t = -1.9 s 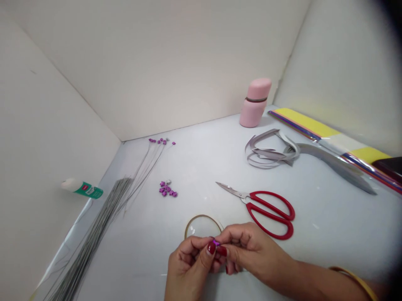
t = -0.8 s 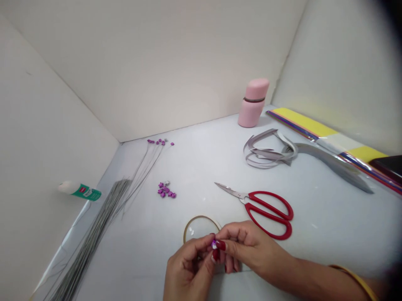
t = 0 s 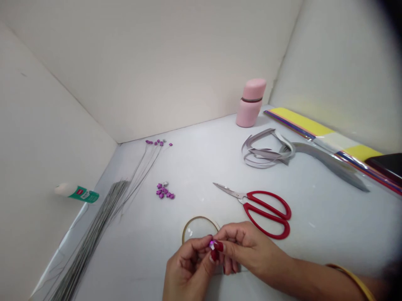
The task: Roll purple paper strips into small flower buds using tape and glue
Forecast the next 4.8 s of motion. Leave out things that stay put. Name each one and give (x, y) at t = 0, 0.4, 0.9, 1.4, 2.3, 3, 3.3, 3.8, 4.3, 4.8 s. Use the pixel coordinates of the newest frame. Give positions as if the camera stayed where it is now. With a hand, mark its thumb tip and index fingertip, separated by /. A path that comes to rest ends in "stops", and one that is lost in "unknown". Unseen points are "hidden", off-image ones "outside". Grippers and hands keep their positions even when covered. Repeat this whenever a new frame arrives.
purple flower bud: (212, 244) (213, 248) (213, 246) (214, 246) (213, 247) (216, 248) (215, 250) (174, 229) (171, 234) (100, 233)
left hand: (218, 251)/(215, 241) (219, 255)/(216, 246) (215, 250)/(214, 243) (215, 249)/(214, 240) (213, 247)/(213, 243) (215, 256)/(220, 244) (217, 256)/(222, 248) (180, 234)/(172, 225) (172, 238)/(169, 231) (97, 237)/(104, 227)
right hand: (214, 244)/(215, 254) (214, 247)/(215, 256) (214, 246)/(213, 257) (214, 244)/(214, 255) (215, 249)/(214, 255) (216, 244)/(219, 254) (214, 244)/(219, 253) (220, 233)/(218, 240) (203, 234)/(207, 240) (85, 191)/(88, 183)

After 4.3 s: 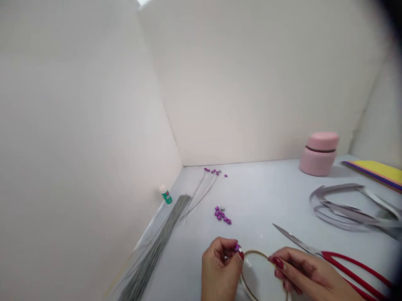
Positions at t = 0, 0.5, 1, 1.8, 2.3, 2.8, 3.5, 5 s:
purple flower bud: (238, 248) (187, 224) (190, 232) (214, 248) (217, 250) (219, 252) (218, 248) (204, 237)
green and white glue stick: (166, 195) (166, 195) (195, 196) (236, 246) (240, 255) (244, 251) (243, 253) (232, 216)
left hand: (238, 252)/(236, 245) (188, 225)/(188, 221) (191, 233)/(190, 228) (217, 249)/(215, 245) unknown
right hand: (270, 260)/(273, 272) (175, 193)/(175, 189) (192, 202)/(186, 192) (244, 243)/(233, 244) (245, 257)/(235, 254) (241, 248)/(240, 257) (243, 254)/(242, 260) (247, 220)/(240, 215)

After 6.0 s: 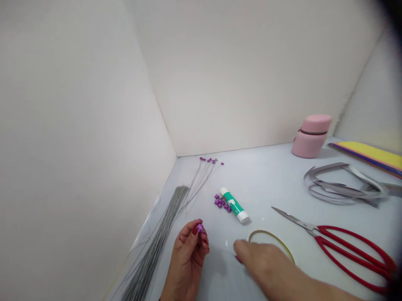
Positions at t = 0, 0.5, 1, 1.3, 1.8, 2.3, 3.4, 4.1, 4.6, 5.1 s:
purple flower bud: (200, 228) (227, 242) (237, 248) (237, 248) (238, 249) (240, 250) (241, 254) stops
thin gray stem wire: hidden (318, 249) (329, 247) (330, 248) (330, 248) (333, 250) (318, 244) (317, 246) stops
left hand: (199, 231)/(198, 223) (229, 241)/(227, 236) (240, 246)/(237, 247) (239, 247)/(237, 248) (240, 248)/(238, 248) (244, 251)/(241, 249) (245, 256)/(243, 254) stops
right hand: (247, 257)/(240, 263) (261, 244)/(250, 251) (267, 255)/(257, 264) (268, 256)/(258, 267) (269, 256)/(259, 267) (267, 263)/(260, 270) (268, 268)/(259, 273) (278, 270)/(257, 272) (279, 273)/(264, 275) (271, 270)/(264, 275)

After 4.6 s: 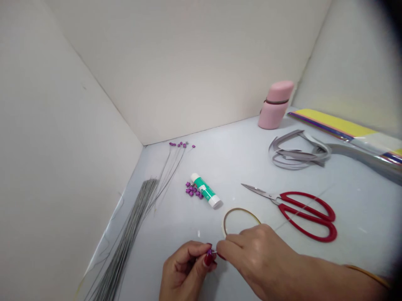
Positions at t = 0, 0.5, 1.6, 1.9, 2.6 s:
right hand: (248, 260)/(233, 267) (240, 258)/(233, 267) (241, 259)/(232, 266) stops

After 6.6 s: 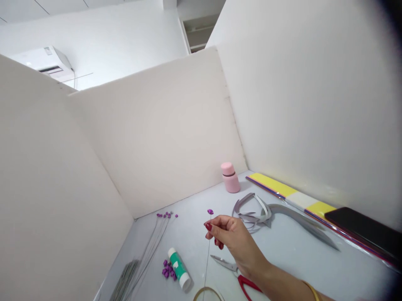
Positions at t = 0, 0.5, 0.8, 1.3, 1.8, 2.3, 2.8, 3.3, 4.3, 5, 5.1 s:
purple flower bud: (210, 212) (206, 207) (181, 206) (154, 205) (157, 215) (158, 216) hidden hidden hidden hidden hidden
green and white glue stick: (179, 268) (179, 268) (179, 268) (179, 268) (179, 268) (179, 268) (179, 260) (172, 258) (102, 269) stops
thin gray stem wire: (207, 261) (204, 269) (173, 259) (144, 250) (144, 253) hidden hidden hidden hidden hidden hidden
red-handled scissors: (241, 275) (241, 275) (241, 275) (241, 275) (241, 275) (241, 275) (241, 275) (241, 275) (241, 275) (250, 257) (249, 258)
right hand: (206, 222)/(208, 229) (203, 234)/(203, 242) (198, 241)/(200, 249) (197, 262)/(202, 271) (197, 263)/(202, 273) (198, 259)/(203, 266) (198, 257)/(201, 262) (200, 258)/(202, 263) (208, 254)/(210, 261) (272, 262)/(256, 251) (280, 269)/(252, 249)

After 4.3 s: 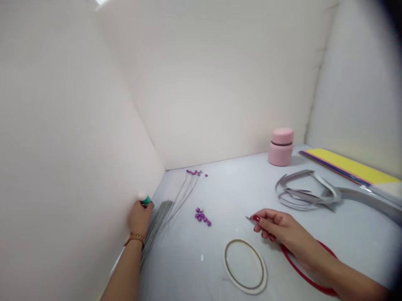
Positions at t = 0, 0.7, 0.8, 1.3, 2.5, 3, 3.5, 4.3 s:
red-handled scissors: (290, 255) (305, 232) (306, 233) (311, 266) hidden hidden (328, 229) (321, 227)
left hand: (150, 203)/(147, 202) (203, 232)/(207, 226) (208, 236)/(211, 230) (239, 253)/(241, 244) outside outside outside (163, 222)/(166, 221)
right hand: (256, 217)/(253, 223) (338, 245)/(312, 228) (352, 256)/(309, 226) (345, 272)/(292, 235) unknown

